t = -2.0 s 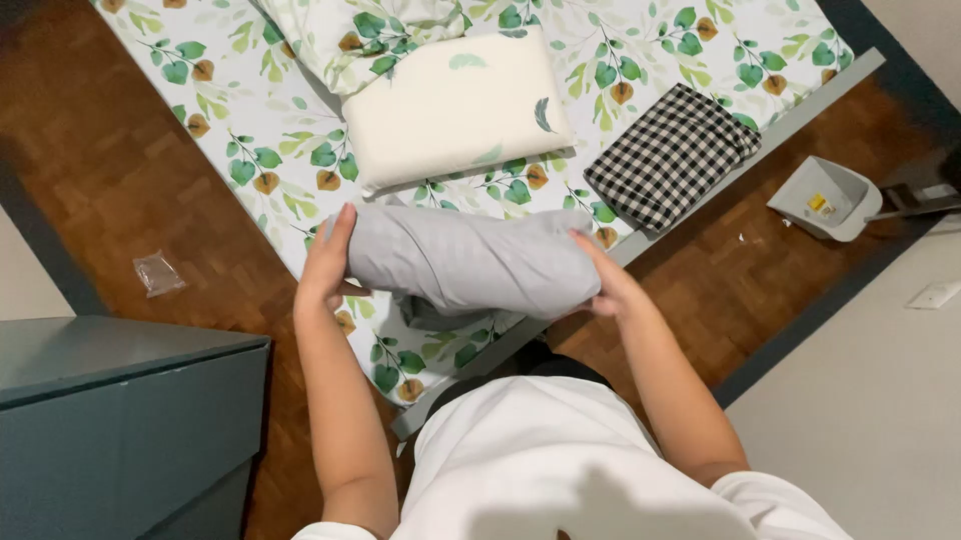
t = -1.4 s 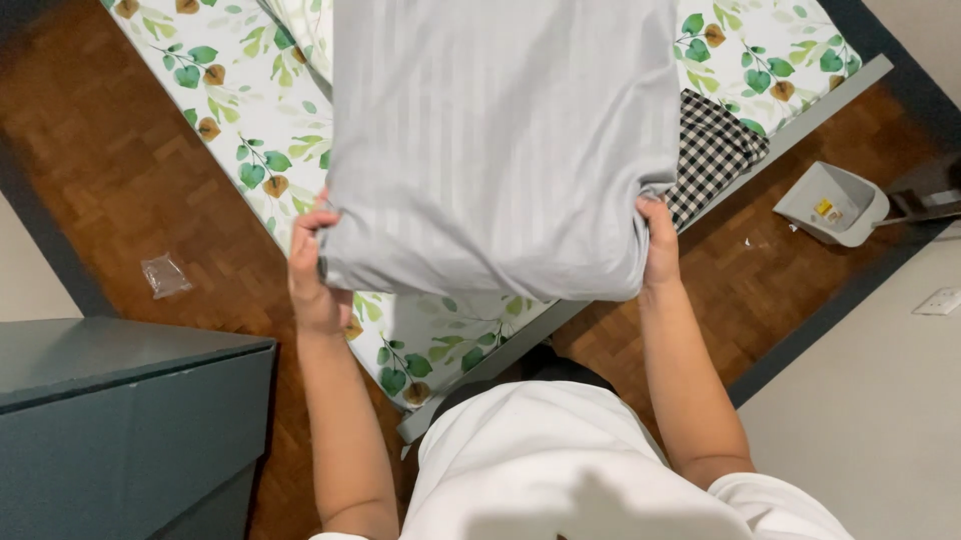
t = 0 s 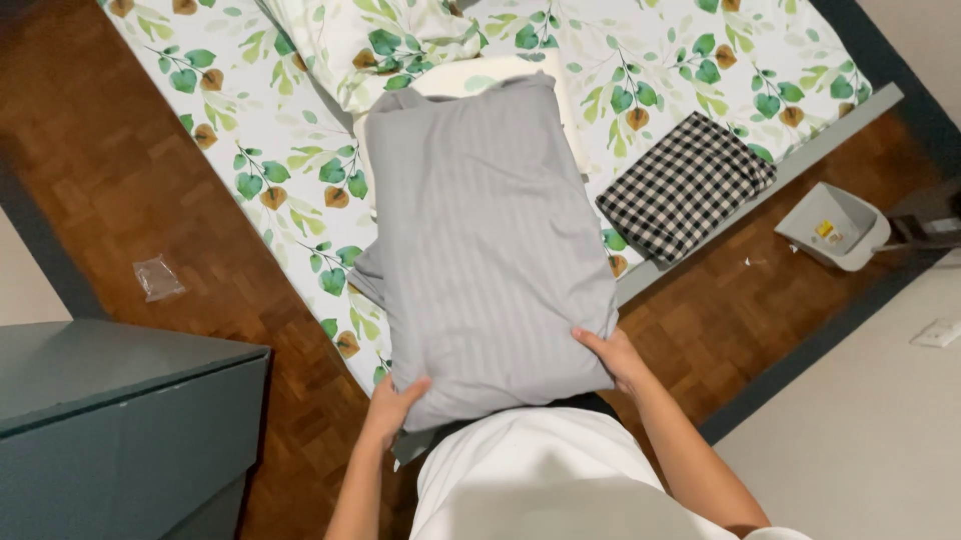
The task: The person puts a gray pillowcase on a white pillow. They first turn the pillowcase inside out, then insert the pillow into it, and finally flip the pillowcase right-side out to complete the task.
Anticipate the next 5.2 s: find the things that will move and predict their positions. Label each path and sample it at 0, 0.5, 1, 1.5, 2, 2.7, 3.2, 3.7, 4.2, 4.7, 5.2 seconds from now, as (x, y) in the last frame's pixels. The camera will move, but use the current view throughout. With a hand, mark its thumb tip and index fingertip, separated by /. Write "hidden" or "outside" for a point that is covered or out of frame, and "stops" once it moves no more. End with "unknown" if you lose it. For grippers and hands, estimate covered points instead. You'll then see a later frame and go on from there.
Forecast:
pillow in gray striped case: (488, 252) (421, 106) (319, 126) hidden hidden hidden hidden hidden hidden hidden hidden
gray pillowcase: (366, 273) (366, 273) (374, 299) (402, 293) (415, 270) (446, 280) (402, 355) (455, 274) (478, 231) (475, 230) (403, 228)
left hand: (434, 381)/(413, 368) (326, 178)/(242, 182) (400, 295)/(367, 277) (399, 321)/(372, 317) (427, 279)/(420, 284) (377, 302)/(373, 301) (410, 310)/(407, 305) (439, 311)/(432, 302) (472, 280)/(441, 240) (399, 275)/(399, 264) (259, 282)/(250, 261)
right hand: (564, 331)/(587, 321) (550, 105)/(621, 88) (457, 270)/(461, 269) (447, 301)/(449, 293) (435, 284)/(431, 281) (524, 262)/(531, 241) (431, 320)/(434, 311) (478, 222)/(471, 232) (531, 160)/(516, 159) (560, 146)/(552, 158) (528, 131)/(522, 138)

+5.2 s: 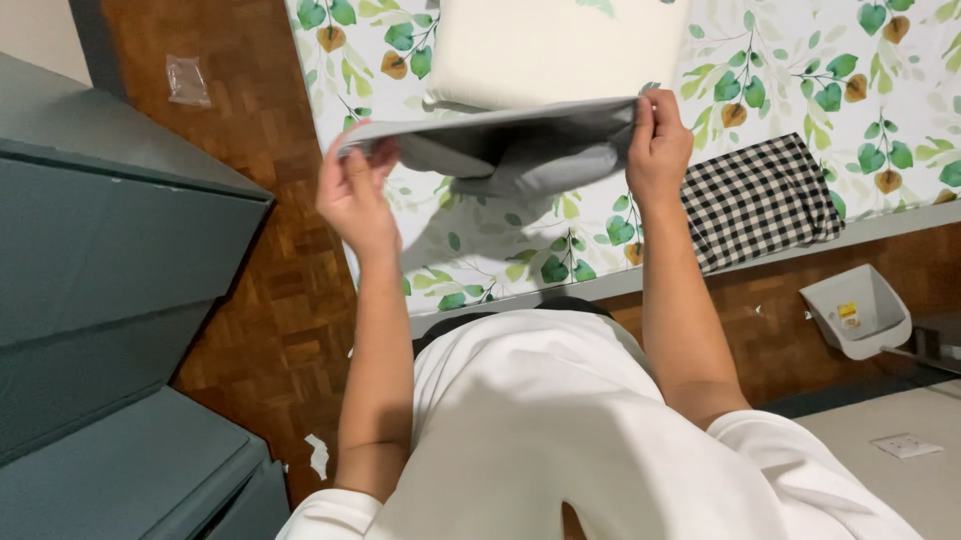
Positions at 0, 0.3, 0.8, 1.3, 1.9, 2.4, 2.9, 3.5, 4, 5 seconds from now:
gray pillowcase: (503, 145) (487, 141) (479, 176) (425, 181) (499, 217) (486, 200) (483, 204) (480, 207) (494, 203) (479, 216)
left hand: (350, 148)/(348, 125) (387, 128)/(357, 94) (487, 194)/(480, 177) (359, 150)/(357, 150) (474, 190)/(477, 200) (475, 187)/(420, 158) (501, 192)/(502, 185) (473, 180)/(483, 177) (445, 157)/(451, 161) (452, 177)/(474, 163)
right hand: (643, 97)/(633, 102) (604, 164)/(605, 148) (539, 188)/(508, 124) (527, 200)/(522, 203) (560, 148)/(538, 130) (535, 182)/(537, 172) (506, 183)/(515, 165) (487, 201)/(500, 179) (564, 146)/(563, 147) (512, 196)/(520, 164)

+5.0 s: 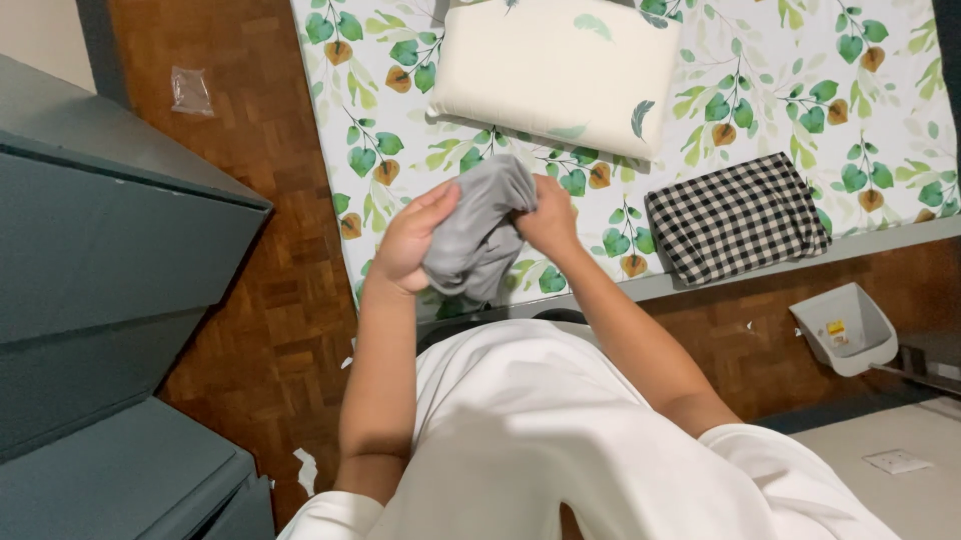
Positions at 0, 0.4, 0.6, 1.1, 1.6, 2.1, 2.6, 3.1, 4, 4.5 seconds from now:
gray pillowcase: (480, 228) (448, 218) (472, 212) (528, 210) (514, 190) (515, 195) (548, 194) (498, 231) (534, 201) (555, 227)
left hand: (456, 189)/(477, 176) (320, 173)/(335, 147) (328, 168)/(301, 136) (503, 219)/(497, 219) (374, 174)/(376, 171) (427, 197)/(395, 166) (506, 215)/(508, 211) (508, 203)/(513, 200) (477, 215)/(483, 203) (497, 210)/(500, 198)
right hand: (512, 210)/(520, 179) (565, 204)/(546, 187) (569, 186)/(554, 173) (553, 167)/(560, 157) (614, 194)/(624, 176) (601, 180)/(587, 156) (639, 140)/(635, 129) (534, 213)/(526, 198) (591, 162)/(583, 160) (625, 148)/(613, 150)

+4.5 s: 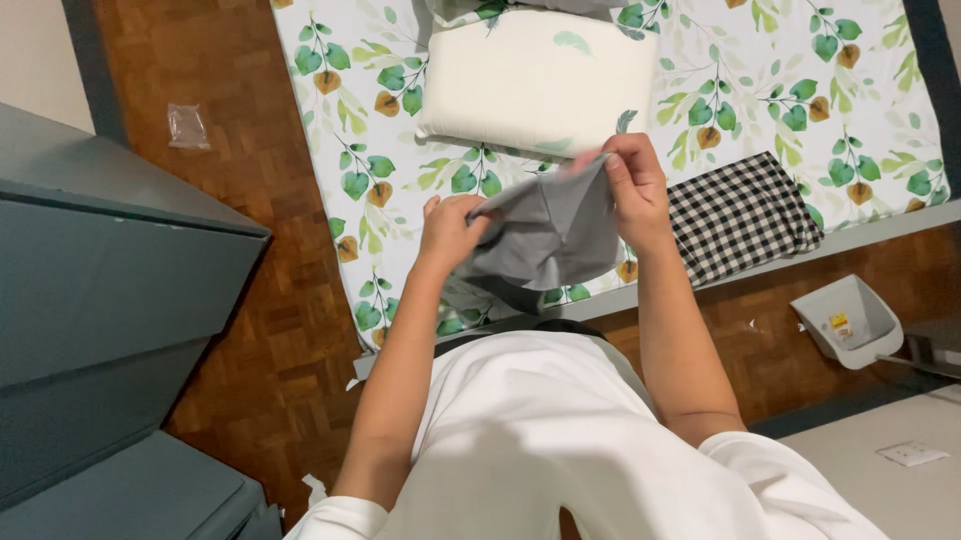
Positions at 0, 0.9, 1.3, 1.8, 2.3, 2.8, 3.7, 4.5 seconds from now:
gray pillowcase: (544, 233) (537, 210) (554, 213) (471, 213) (508, 188) (546, 191) (482, 225) (531, 181)
left hand: (488, 219)/(491, 207) (511, 234)/(503, 207) (501, 207)/(502, 205) (461, 180)/(469, 200) (371, 195)/(385, 202) (487, 210)/(485, 199) (510, 201)/(512, 207) (445, 207)/(444, 211)
right hand: (604, 152)/(593, 155) (563, 185)/(566, 158) (587, 173)/(584, 141) (488, 229)/(516, 209) (616, 168)/(602, 153) (587, 166)/(571, 155) (525, 229)/(541, 214) (618, 175)/(601, 155)

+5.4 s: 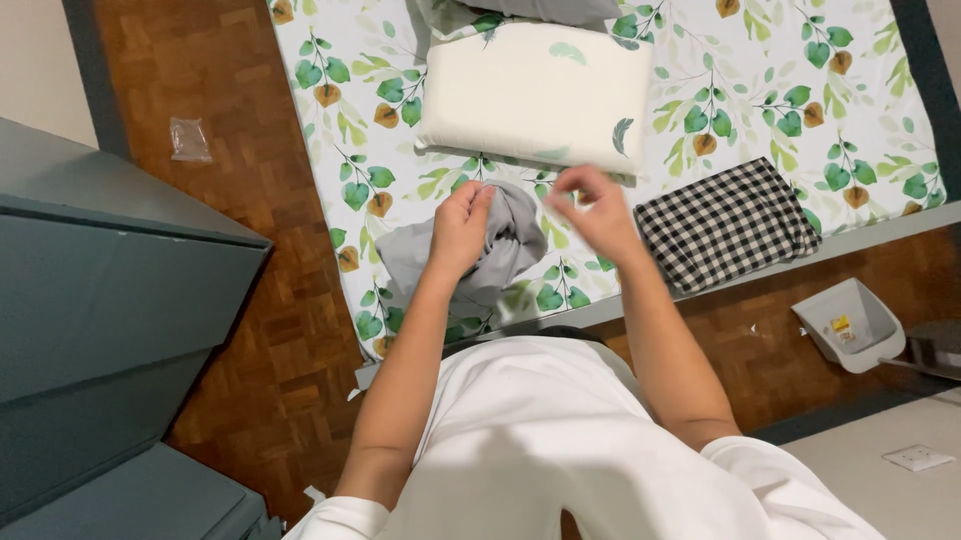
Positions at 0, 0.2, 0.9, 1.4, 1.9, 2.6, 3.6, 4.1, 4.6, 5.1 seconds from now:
gray pillowcase: (473, 247) (476, 245) (517, 233) (522, 248) (479, 224) (516, 210) (523, 192) (489, 202) (515, 202) (514, 198)
left hand: (486, 191)/(499, 200) (480, 186)/(495, 194) (505, 215)/(497, 205) (497, 225)/(505, 224) (441, 193)/(452, 202) (497, 216)/(495, 213) (460, 191)/(463, 187) (427, 182)/(444, 191) (478, 189)/(454, 168) (463, 192)/(471, 183)
right hand: (547, 200)/(557, 190) (521, 235)/(524, 218) (548, 207)/(533, 175) (547, 178)/(555, 152) (531, 215)/(529, 207) (583, 166)/(574, 158) (606, 138)/(628, 123) (532, 212)/(530, 190) (556, 160)/(544, 161) (552, 147)/(551, 178)

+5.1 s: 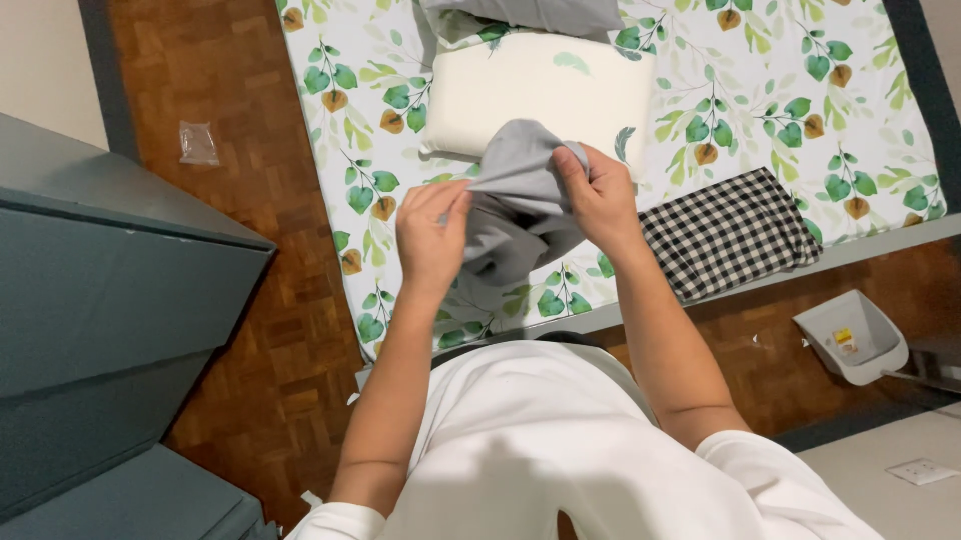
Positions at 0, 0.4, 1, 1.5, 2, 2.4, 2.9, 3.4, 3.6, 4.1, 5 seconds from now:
gray pillowcase: (518, 199) (518, 202) (473, 218) (504, 204) (530, 188) (539, 187) (500, 212) (489, 216) (497, 213) (509, 215) (506, 229)
left hand: (468, 194)/(476, 185) (462, 189)/(477, 182) (444, 177)/(464, 174) (438, 179)/(431, 182) (452, 193)/(458, 192) (458, 193)/(466, 200) (458, 196)/(465, 209) (425, 190)/(435, 194) (433, 189)/(435, 195) (524, 216)/(516, 195) (491, 197)/(510, 199)
right hand: (557, 150)/(555, 181) (565, 133)/(611, 97) (484, 235)/(488, 211) (563, 150)/(552, 163) (635, 126)/(616, 137) (613, 155)/(637, 124) (514, 217)/(515, 223) (519, 206)/(520, 205) (536, 190)/(533, 197) (540, 174)/(531, 194) (515, 211)/(517, 200)

